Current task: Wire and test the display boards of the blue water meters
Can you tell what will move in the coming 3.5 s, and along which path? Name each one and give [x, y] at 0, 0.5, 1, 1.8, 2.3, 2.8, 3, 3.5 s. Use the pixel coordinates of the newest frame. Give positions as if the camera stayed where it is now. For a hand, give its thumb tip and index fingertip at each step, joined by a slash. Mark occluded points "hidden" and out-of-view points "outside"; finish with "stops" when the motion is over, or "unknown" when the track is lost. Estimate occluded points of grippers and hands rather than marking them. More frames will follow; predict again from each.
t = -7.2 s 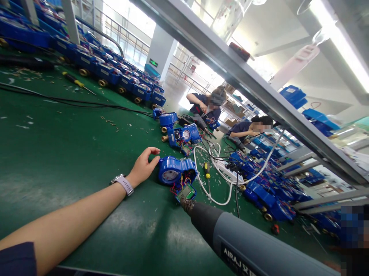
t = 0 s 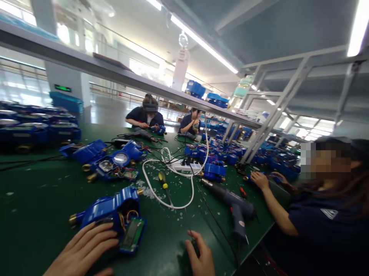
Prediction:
blue water meter body: hidden [110, 209] [108, 210] [144, 191] [144, 190] stops
display board in blue casing: [133, 235] [133, 235] [134, 233] [169, 203] [166, 203] stops
thin dark-handled screwdriver: hidden [194, 233] [153, 212] [177, 191] [175, 189] stops
right hand: [188, 239]/[188, 230] [187, 245]/[183, 232] [137, 250]/[146, 212] [165, 216]/[173, 192] [162, 218]/[171, 192] [160, 218]/[172, 191] [160, 219]/[171, 192] [159, 220]/[170, 195]

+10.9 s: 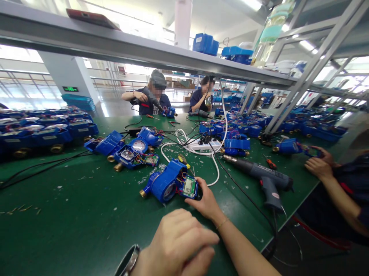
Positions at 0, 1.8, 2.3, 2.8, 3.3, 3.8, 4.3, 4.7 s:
display board in blue casing: [191, 188] [180, 235] [183, 237] [185, 239] [187, 247] [181, 255] [174, 258] [175, 257]
thin dark-handled screwdriver: [195, 177] [195, 216] [196, 217] [198, 219] hidden hidden hidden hidden
right hand: [187, 199]/[194, 179] [179, 265]/[190, 217] unknown

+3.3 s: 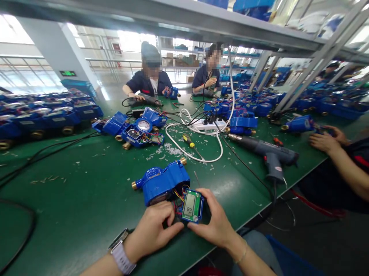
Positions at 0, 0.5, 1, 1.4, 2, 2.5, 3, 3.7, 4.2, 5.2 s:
display board in blue casing: [193, 206] [187, 212] [181, 213] [182, 214] [181, 213] [184, 210] [186, 209] [184, 219] [179, 222] [171, 220]
thin dark-handled screwdriver: hidden hidden hidden hidden [209, 213] [198, 204] [198, 204] [198, 204] [206, 225] [187, 182]
left hand: [181, 222]/[173, 225] [185, 242]/[184, 196] [180, 237]/[182, 192] [187, 236]/[181, 193] [184, 235]/[182, 193] [180, 224]/[180, 194] [184, 226]/[180, 202] [183, 239]/[191, 204] [181, 244]/[185, 205] [170, 242]/[180, 201]
right hand: [190, 221]/[195, 192] [187, 230]/[193, 198] [187, 228]/[190, 200] [182, 231]/[189, 198] [212, 215]/[209, 196] [184, 225]/[191, 194] [188, 221]/[197, 193] [183, 236]/[197, 202] [205, 231]/[206, 211] [177, 182]/[185, 184]

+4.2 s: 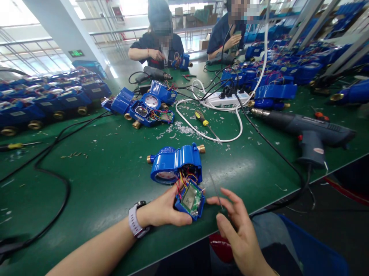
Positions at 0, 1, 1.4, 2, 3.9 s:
blue water meter body: [176, 164] [167, 164] [166, 164] [167, 164] [172, 173]
display board in blue casing: [191, 200] [183, 197] [180, 199] [182, 205] [202, 196]
thin dark-handled screwdriver: [223, 210] [201, 162] [198, 161] [197, 164] hidden
left hand: [193, 223]/[198, 185] [182, 217]/[192, 181] [177, 224]/[189, 184] [159, 174]/[158, 146] [197, 207]/[202, 198]
right hand: [219, 212]/[221, 192] [189, 162]/[198, 164] [188, 163]/[197, 160] [191, 162]/[193, 153] unknown

